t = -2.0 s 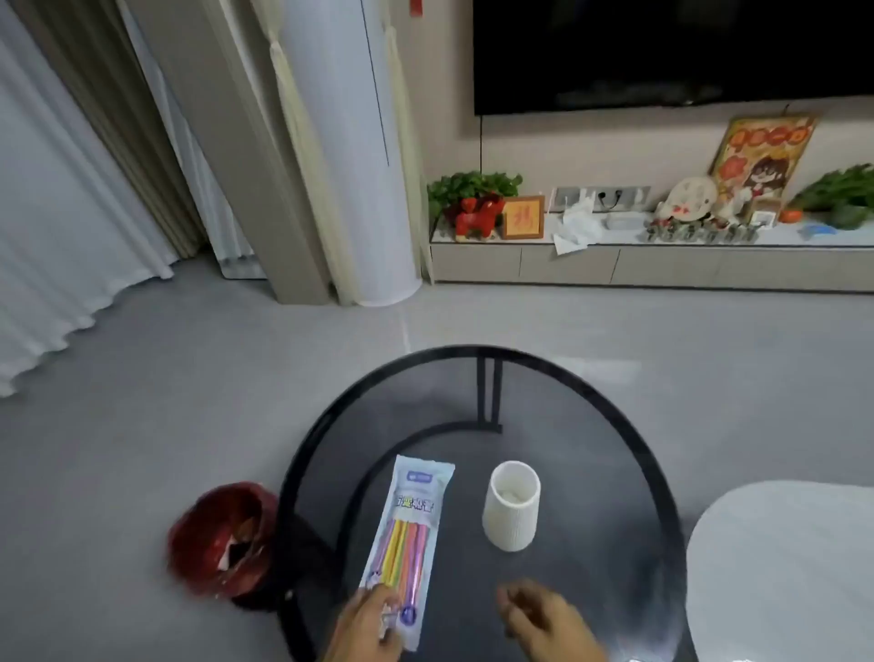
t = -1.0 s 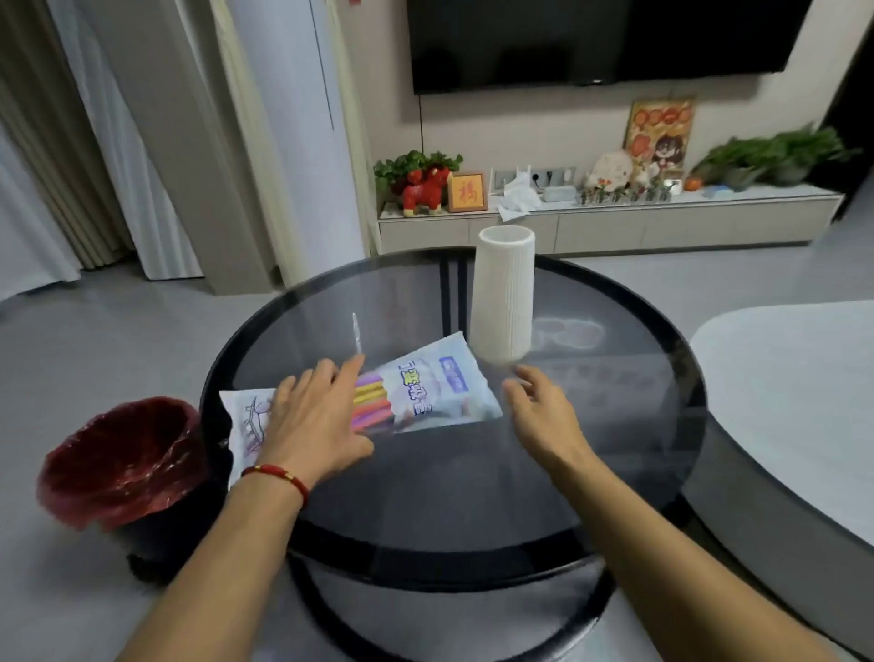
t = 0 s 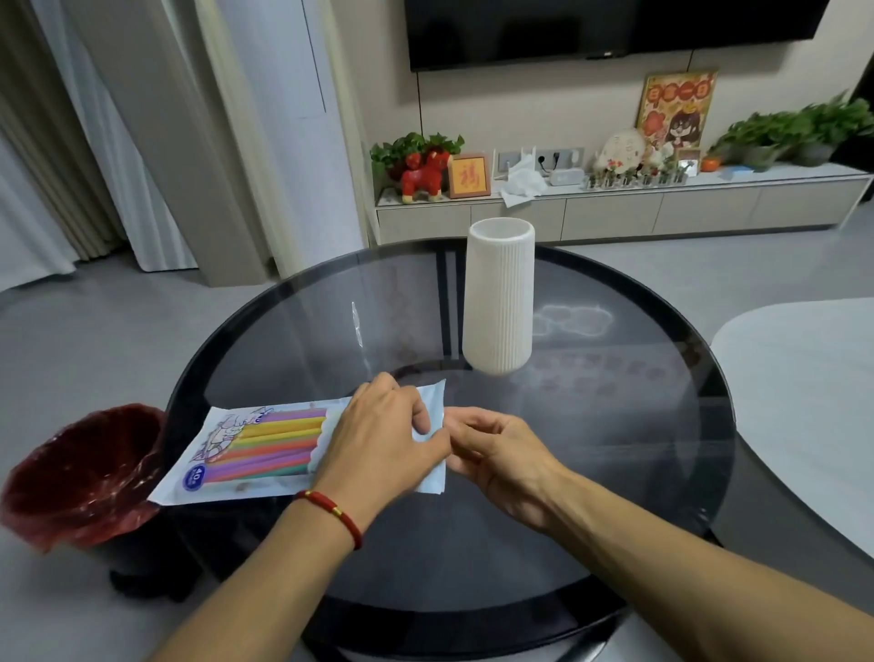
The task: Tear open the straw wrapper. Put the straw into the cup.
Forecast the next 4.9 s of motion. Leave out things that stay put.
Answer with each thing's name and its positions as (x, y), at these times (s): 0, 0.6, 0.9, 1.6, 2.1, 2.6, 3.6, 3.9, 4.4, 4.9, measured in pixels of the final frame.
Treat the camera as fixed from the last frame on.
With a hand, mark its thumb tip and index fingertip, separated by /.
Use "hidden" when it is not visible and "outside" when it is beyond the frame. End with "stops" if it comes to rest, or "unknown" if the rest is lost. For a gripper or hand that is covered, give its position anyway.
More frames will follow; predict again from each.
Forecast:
plastic straw package: (307, 446) (300, 454) (302, 454) (332, 429) (327, 434) (314, 427) (282, 451) (285, 453) (277, 463) (277, 463)
bunch of pink, yellow and purple straws: hidden hidden hidden hidden hidden (446, 419) (495, 385) (509, 384) (614, 316) (560, 325)
left hand: (450, 425)/(426, 428) (444, 428)/(420, 442) (440, 429)/(418, 442) (426, 415)/(419, 425) (459, 489)/(448, 385) (439, 453)/(445, 381) (455, 424)/(436, 415) (455, 411)/(438, 414) (461, 455)/(449, 424) (460, 459)/(451, 428)
right hand: (443, 423)/(426, 421) (431, 439)/(423, 440) (438, 445)/(435, 455) (467, 444)/(482, 445) (446, 434)/(448, 409) (471, 416)/(467, 413) (557, 355)/(562, 355) (518, 357)/(500, 351) (582, 298)/(574, 329) (540, 325)/(566, 356)

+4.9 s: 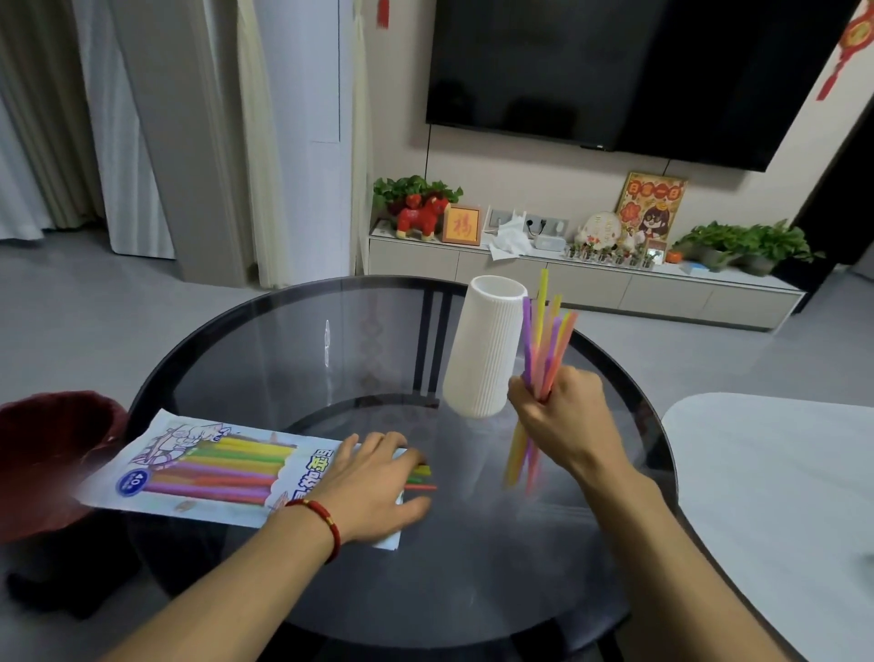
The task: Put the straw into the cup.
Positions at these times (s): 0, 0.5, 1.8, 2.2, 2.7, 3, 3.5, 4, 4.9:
plastic straw package: (246, 475) (245, 476) (263, 480) (255, 476) (270, 470) (282, 470) (273, 472) (227, 481) (224, 489)
bunch of pink, yellow and purple straws: (541, 382) (567, 397) (532, 255) (502, 279) stops
bunch of green, orange, yellow and purple straws: hidden hidden hidden hidden (431, 473) (439, 464) (442, 465) (466, 448) (589, 369)
left hand: (429, 495)/(423, 463) (428, 495)/(424, 459) (441, 494)/(432, 458) (446, 528)/(429, 429) (416, 538)/(416, 409) (432, 532)/(425, 408) (427, 524)/(418, 408) (410, 489)/(402, 456) (424, 499)/(419, 485)
right hand: (522, 379)/(542, 411) (531, 391)/(531, 416) (493, 260)/(497, 273) (509, 293)/(568, 249) (434, 484)/(448, 451) (427, 474)/(433, 468) (434, 472)/(437, 463) (531, 428)/(523, 430) (545, 369)/(541, 394)

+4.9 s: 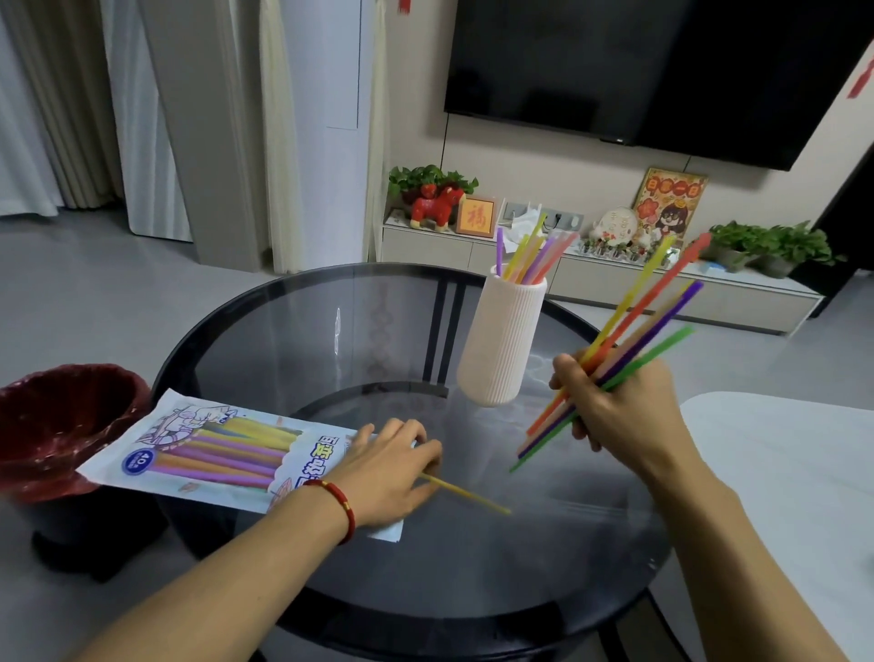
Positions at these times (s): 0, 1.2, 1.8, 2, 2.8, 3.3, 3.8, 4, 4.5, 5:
plastic straw package: (246, 460) (249, 459) (249, 459) (248, 459) (250, 459) (262, 456) (289, 458) (285, 456) (273, 457) (281, 456)
bunch of green, orange, yellow and purple straws: (608, 358) (684, 283) (545, 235) (531, 265) stops
left hand: (438, 479)/(433, 466) (442, 464)/(430, 461) (443, 460)/(431, 462) (444, 463)/(432, 463) (394, 545)/(409, 418) (395, 542)/(416, 405) (424, 523)/(435, 401) (420, 521)/(430, 402) (412, 519)/(424, 406) (414, 526)/(429, 411)
right hand: (563, 356)/(559, 381) (594, 271)/(581, 274) (535, 219)/(542, 242) (538, 200)/(550, 214) (550, 309)/(542, 307) (445, 473)/(452, 469) (413, 471)/(401, 467) (435, 463)/(426, 447) (462, 447)/(463, 445) (453, 459)/(458, 456)

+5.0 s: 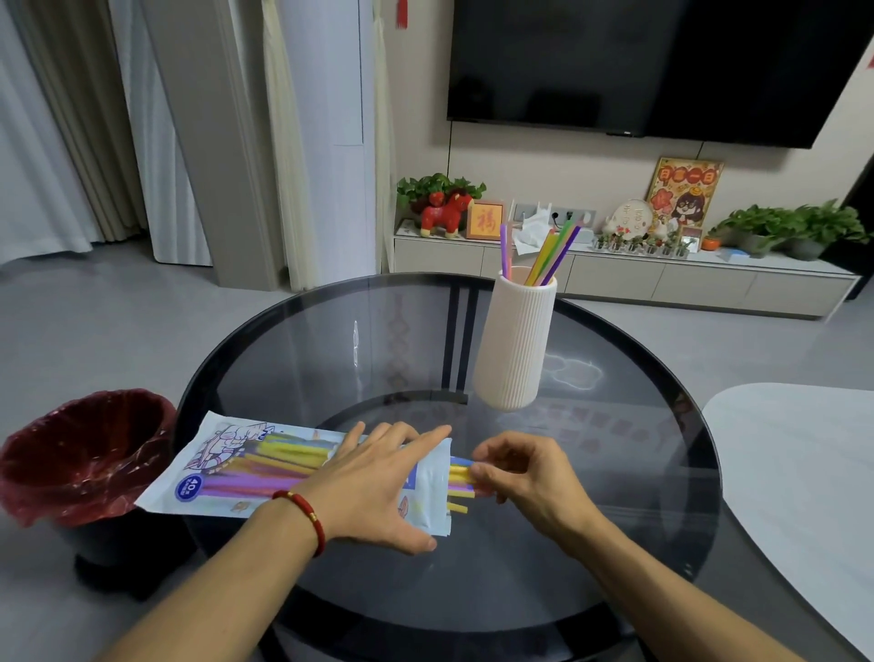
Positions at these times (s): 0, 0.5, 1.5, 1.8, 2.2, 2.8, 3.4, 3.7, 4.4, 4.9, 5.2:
plastic straw package: (300, 472) (302, 467) (264, 474) (263, 475) (262, 481) (251, 480) (266, 480) (267, 480) (267, 479) (264, 481) (264, 474)
bunch of yellow and blue straws: (462, 471) (465, 460) (491, 463) (508, 435) (545, 421) (576, 365) (695, 262) (613, 185) (532, 262) stops
left hand: (435, 537)/(445, 420) (436, 537)/(447, 424) (457, 474)/(436, 468) (449, 456)/(444, 456) (456, 471)/(439, 469) (448, 474)/(434, 480) (459, 461)/(452, 460) (460, 460)/(454, 451) (457, 461)/(450, 446) (418, 558)/(428, 436) (421, 528)/(415, 444)
right hand: (473, 467)/(477, 464) (462, 463)/(466, 441) (537, 459)/(554, 474) (581, 421)/(563, 437) (507, 411)/(496, 435) (532, 387)/(546, 419) (605, 254)/(583, 274) (559, 214)/(558, 245) (517, 228)/(534, 209) (508, 371)/(509, 381) (483, 510)/(495, 470)

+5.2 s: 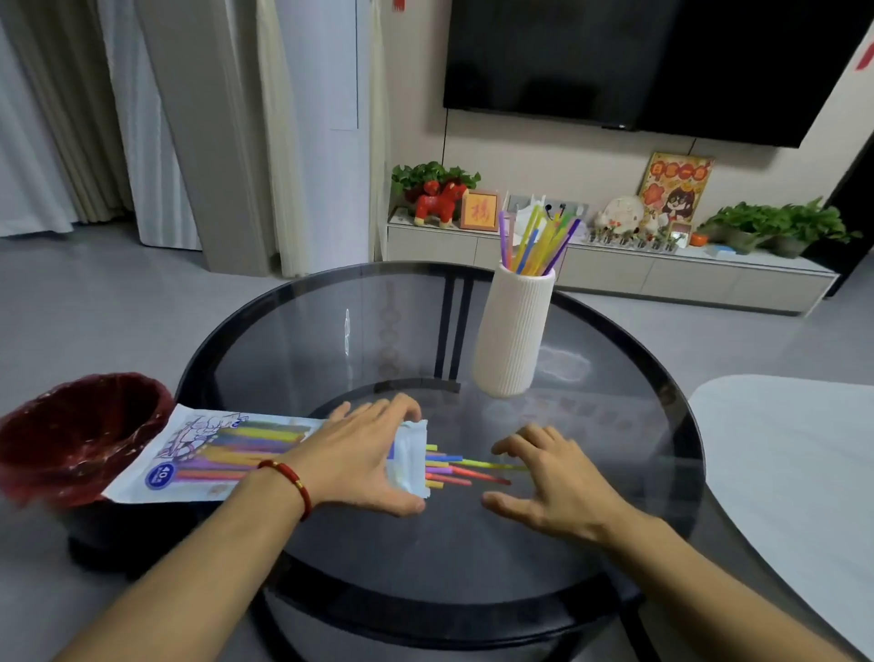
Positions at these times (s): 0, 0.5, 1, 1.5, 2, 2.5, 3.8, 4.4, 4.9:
plastic straw package: (270, 455) (314, 453) (278, 454) (279, 457) (286, 463) (251, 471) (256, 472) (252, 473) (245, 473)
bunch of blue, green, red and yellow straws: (456, 468) (467, 457) (473, 453) (503, 437) (525, 423) (587, 407) (573, 343) (595, 358) (665, 182)
left hand: (423, 507)/(417, 428) (449, 509)/(441, 431) (416, 510)/(425, 408) (455, 452)/(442, 445) (469, 445)/(457, 440) (451, 475)/(437, 454) (468, 480)/(462, 461) stops
right hand: (481, 491)/(492, 454) (450, 463)/(459, 441) (483, 454)/(503, 452) (516, 440)/(527, 418) (504, 395)/(491, 435) (614, 362)/(596, 389) (549, 344)/(546, 370) (562, 368)/(547, 394) (596, 203)/(579, 223)

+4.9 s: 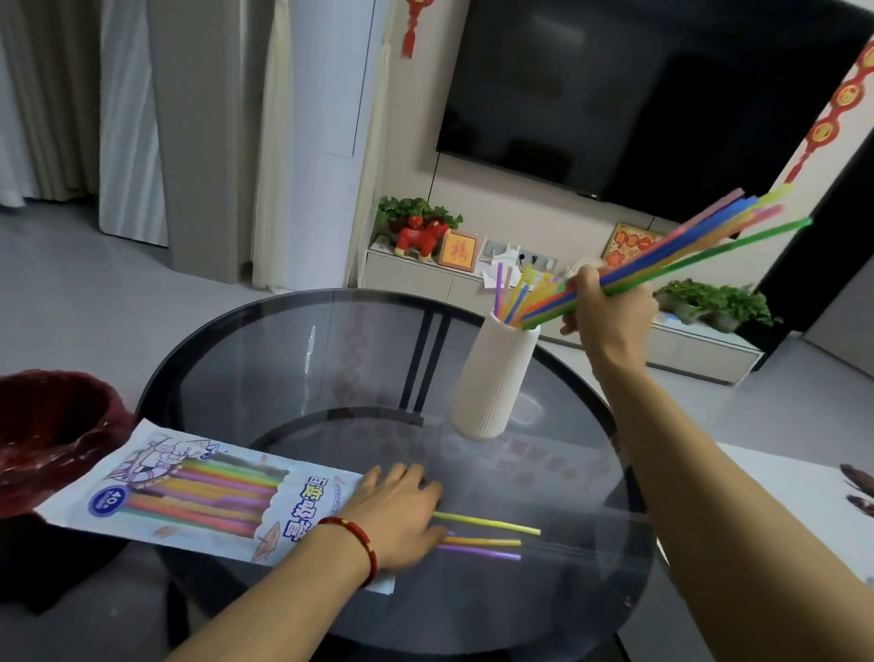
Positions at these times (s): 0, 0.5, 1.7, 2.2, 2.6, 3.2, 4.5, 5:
plastic straw package: (221, 500) (219, 503) (261, 483) (249, 476) (232, 479) stops
bunch of blue, green, red and yellow straws: (649, 266) (553, 266) (529, 309) stops
bunch of yellow and purple straws: (478, 541) (478, 541) (434, 526) (474, 518) (538, 457) (641, 385) (548, 428) (553, 433)
left hand: (445, 526)/(430, 500) (440, 522)/(429, 507) (418, 567)/(427, 445) (412, 543)/(426, 474) (470, 478)/(445, 490) (441, 479)/(439, 456) (426, 501)/(431, 472) (418, 503)/(422, 475)
right hand: (587, 273)/(570, 288) (532, 257)/(544, 278) (415, 540)/(430, 505) (468, 522)/(489, 518) (525, 487)/(544, 495) (562, 408)/(554, 445) (507, 443)/(500, 481) (496, 472)/(497, 497)

